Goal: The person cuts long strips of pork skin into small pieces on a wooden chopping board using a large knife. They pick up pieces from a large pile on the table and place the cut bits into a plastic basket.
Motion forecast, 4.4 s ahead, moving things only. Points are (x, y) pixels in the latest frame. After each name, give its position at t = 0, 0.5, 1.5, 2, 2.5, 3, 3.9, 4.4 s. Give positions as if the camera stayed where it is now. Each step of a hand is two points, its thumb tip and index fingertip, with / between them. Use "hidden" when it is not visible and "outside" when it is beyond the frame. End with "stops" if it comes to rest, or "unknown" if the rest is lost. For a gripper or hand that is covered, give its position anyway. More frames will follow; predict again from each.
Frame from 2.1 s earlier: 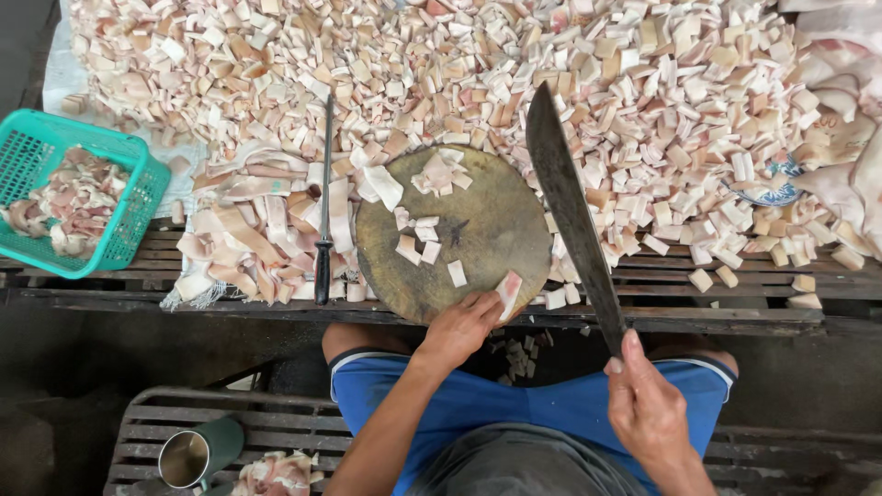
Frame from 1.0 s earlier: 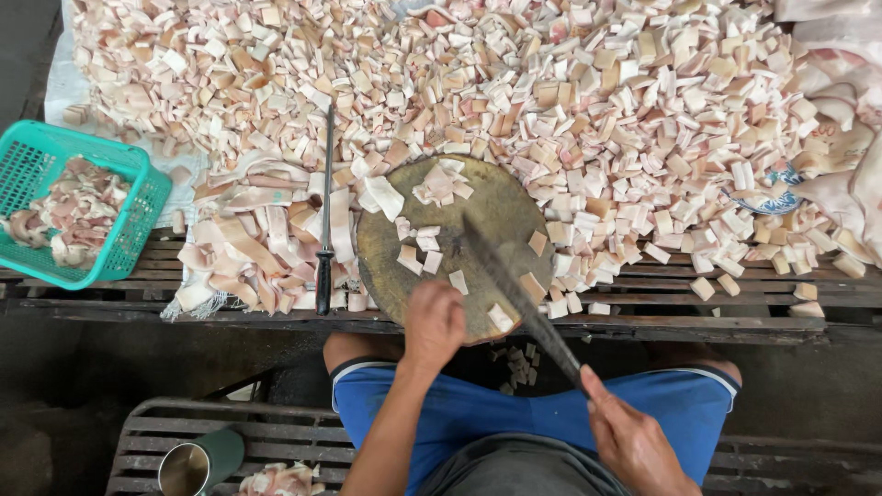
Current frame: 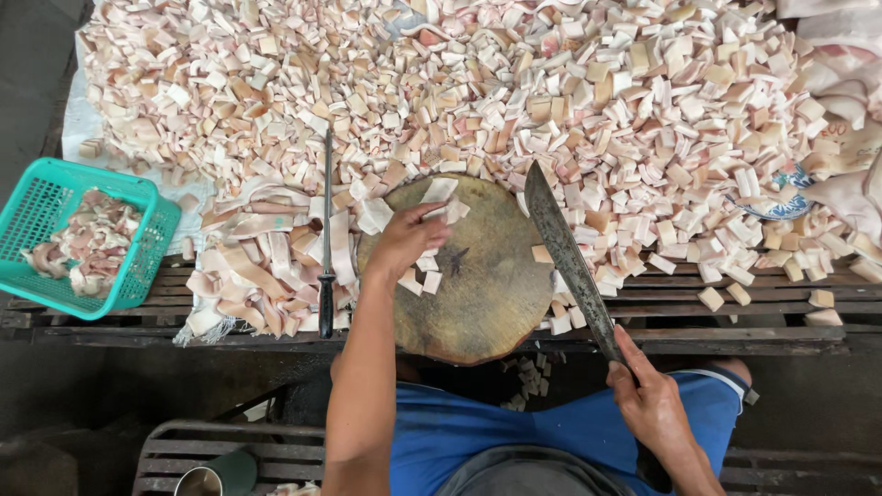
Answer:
large knife: (580, 282) (576, 291) (572, 291) (535, 302) (522, 305) (517, 315) (510, 343) (588, 257)
narrow pork skin strip: (449, 211) (498, 289) (470, 350) (480, 350) (476, 349) (479, 345) hidden hidden
left hand: (442, 217)/(443, 206) (487, 297)/(481, 293) (467, 373)/(459, 361) (460, 361)/(462, 352) (460, 356)/(460, 348) (468, 343)/(464, 338) (398, 286)/(388, 273) (439, 217)/(423, 210)
right hand: (615, 372)/(621, 329) (612, 380)/(616, 334) (614, 410)/(633, 375) (594, 414)/(593, 377) (587, 411)/(584, 374) (583, 414)/(580, 374) (594, 423)/(574, 382) (624, 350)/(629, 306)

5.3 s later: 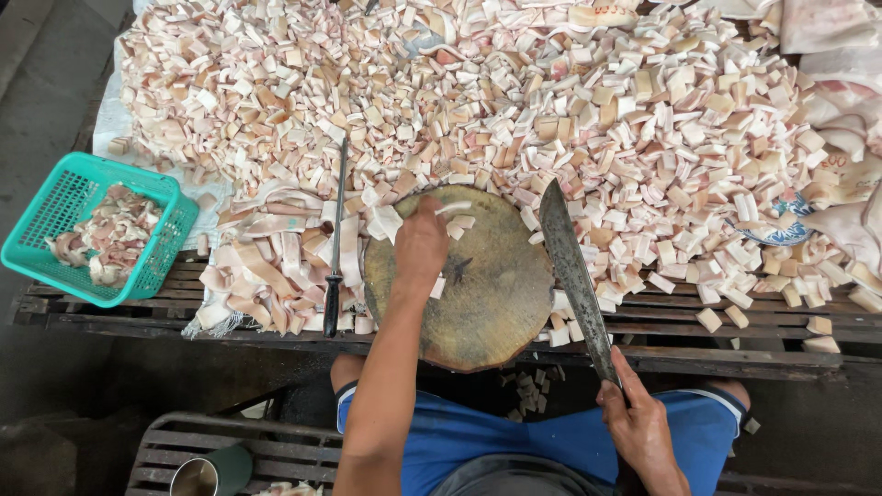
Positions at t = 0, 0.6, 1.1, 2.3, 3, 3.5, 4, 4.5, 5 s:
large knife: (580, 296) (537, 326) (529, 332) (522, 334) (563, 288) (556, 312) (560, 314) (548, 316) (523, 329)
pale pork skin strip: (452, 207) (508, 341) (501, 346) (490, 348) hidden hidden hidden hidden hidden
wide white pork skin strip: (387, 222) (387, 222) (387, 222) (387, 222) (400, 218) (515, 331) (512, 335) (508, 335) (502, 340)
left hand: (442, 219)/(438, 210) (494, 344)/(493, 334) (481, 345)/(481, 335) (462, 330)/(458, 331) (407, 228)/(391, 216) (507, 334)/(509, 319) (481, 356)/(491, 342) (472, 357)/(486, 342) (472, 359)/(484, 344)
right hand: (605, 387)/(617, 350) (585, 414)/(585, 370) (585, 422)/(575, 373) (582, 435)/(582, 392) (607, 378)/(608, 337) (599, 413)/(603, 369) (606, 417)/(610, 386) (592, 414)/(596, 384) (580, 426)/(576, 388)

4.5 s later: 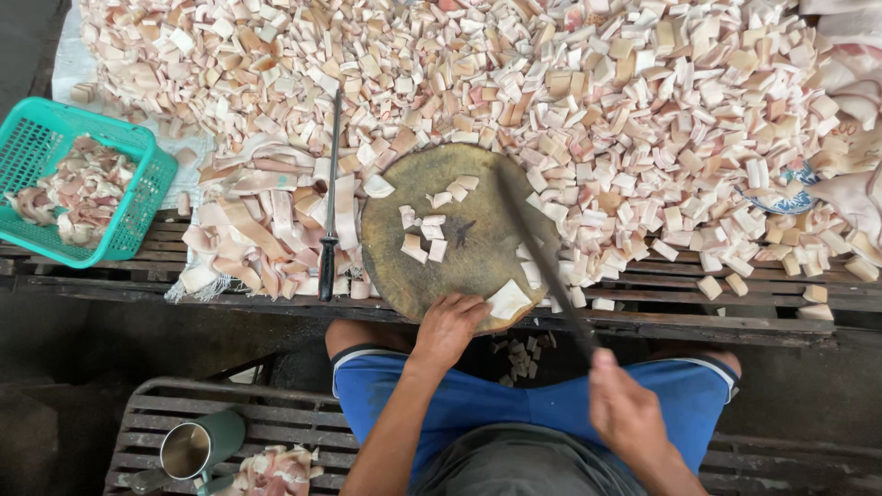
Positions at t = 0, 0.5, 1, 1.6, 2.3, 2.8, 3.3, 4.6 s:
large knife: (551, 278) (525, 292) (497, 338) (564, 218) (560, 220) (566, 250) (589, 241) (511, 277)
wide white pork skin strip: (507, 299) (501, 304) (490, 309) hidden hidden hidden hidden hidden
long white pork skin strip: hidden hidden hidden hidden hidden (519, 276) (496, 299) (492, 305)
left hand: (470, 321)/(485, 306) (470, 324)/(483, 308) (420, 296)/(409, 282) (467, 205)/(407, 154) (384, 183)/(375, 167) (473, 293)/(488, 268) (467, 339)/(472, 305) (479, 337)/(477, 319)
right hand: (592, 376)/(599, 346) (580, 387)/(578, 350) (574, 414)/(557, 374) (588, 296)/(596, 262) (576, 302)/(586, 267) (585, 340)/(596, 300) (612, 365)/(632, 336) (570, 376)/(563, 335)

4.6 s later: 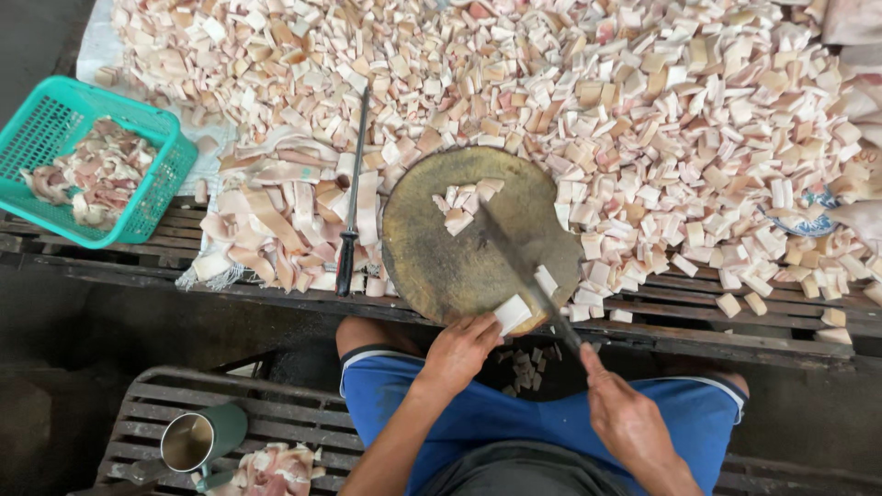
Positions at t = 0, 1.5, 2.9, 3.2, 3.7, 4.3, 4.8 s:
large knife: (535, 287) (561, 271) (572, 287) (632, 237) (611, 257) (571, 267) (515, 333)
white pork skin strip: hidden hidden (528, 295) (520, 295) (526, 293) (520, 297) (488, 325)
left hand: (498, 346)/(496, 327) (407, 208)/(404, 196) (513, 321)/(511, 286) (494, 317)/(500, 303) (501, 315)/(511, 310) (506, 312)/(506, 308) (436, 322)/(428, 307)
right hand: (591, 389)/(587, 347) (612, 359)/(607, 320) (605, 376)/(612, 331) (652, 375)/(680, 346) (646, 384)/(665, 347) (619, 388)/(631, 355) (595, 434)/(583, 389)

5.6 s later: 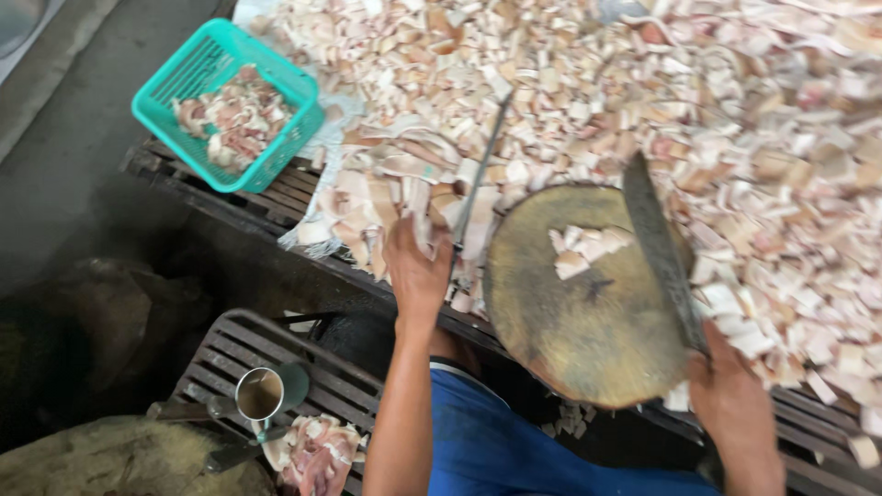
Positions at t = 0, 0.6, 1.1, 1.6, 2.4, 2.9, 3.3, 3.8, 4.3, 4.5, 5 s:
large knife: (671, 276) (678, 285) (678, 285) (678, 285) (678, 285) (678, 285) (678, 285) (664, 305) (707, 359) (698, 366) (711, 360)
bunch of pork skin strips: (418, 179) (400, 169) (399, 166) (441, 157) (531, 253) (546, 260) (532, 254) stops
long pale pork skin strip: hidden hidden hidden hidden hidden (516, 279) (567, 308) (574, 306) (636, 342) (652, 364) (644, 372)
left hand: (448, 241)/(411, 215) (419, 212)/(348, 181) (420, 202)/(380, 156) (452, 201)/(436, 140) (491, 273)/(487, 233) (503, 235)/(534, 230) (558, 257)/(546, 225) (566, 287)/(557, 266) (642, 372)/(626, 318) (626, 378)/(637, 353) (614, 384)/(625, 358)
right hand: (694, 355)/(706, 318) (426, 181)/(440, 121) (418, 177)/(424, 147) (480, 183)/(478, 146) (584, 292)/(596, 257) (589, 319)/(604, 280) (633, 366)/(655, 333) (683, 386)/(695, 372) (695, 461)/(704, 440) (701, 469)/(714, 449) outside/(763, 470)

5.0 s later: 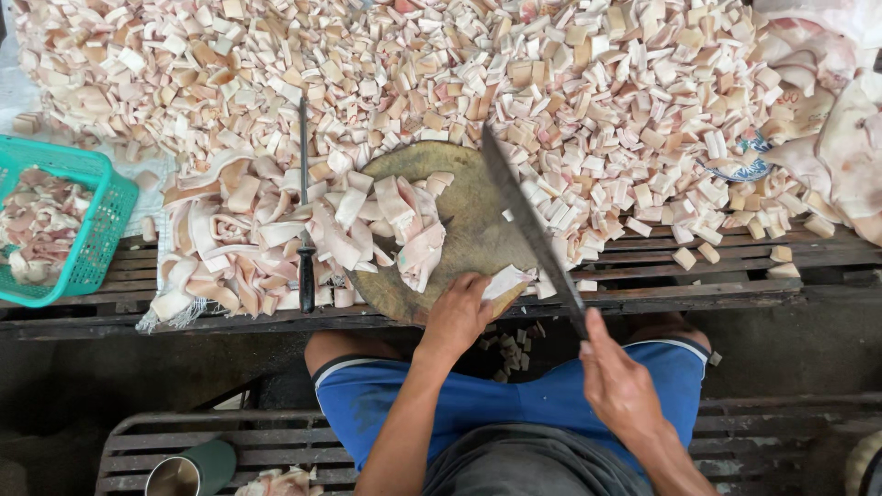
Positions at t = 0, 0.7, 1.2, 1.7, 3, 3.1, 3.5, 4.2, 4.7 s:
large knife: (544, 248) (589, 235) (572, 233) (563, 238) (508, 273) (519, 279) (543, 242) (580, 243) (547, 270)
long pale pork skin strip: (504, 282) (503, 281) (496, 282) (496, 284) (480, 287) (480, 287) hidden hidden hidden
wide pink pork skin strip: (420, 254) (420, 254) (420, 254) (420, 254) (420, 254) (420, 254) (416, 249) (486, 266) (491, 279)
left hand: (488, 304)/(487, 279) (494, 306)/(489, 277) (476, 311)/(473, 292) (481, 310)/(478, 291) (462, 311)/(462, 292) (441, 296)/(436, 277) (413, 270)/(395, 245) (478, 270)/(482, 264) (491, 281)/(488, 277)
right hand: (588, 349)/(598, 310) (609, 351)/(626, 317) (602, 352)/(616, 321) (598, 350)/(605, 318) (564, 364)/(560, 321) (576, 377)/(574, 334) (608, 309)/(593, 276) (605, 333)/(616, 290) (584, 354)/(586, 311)

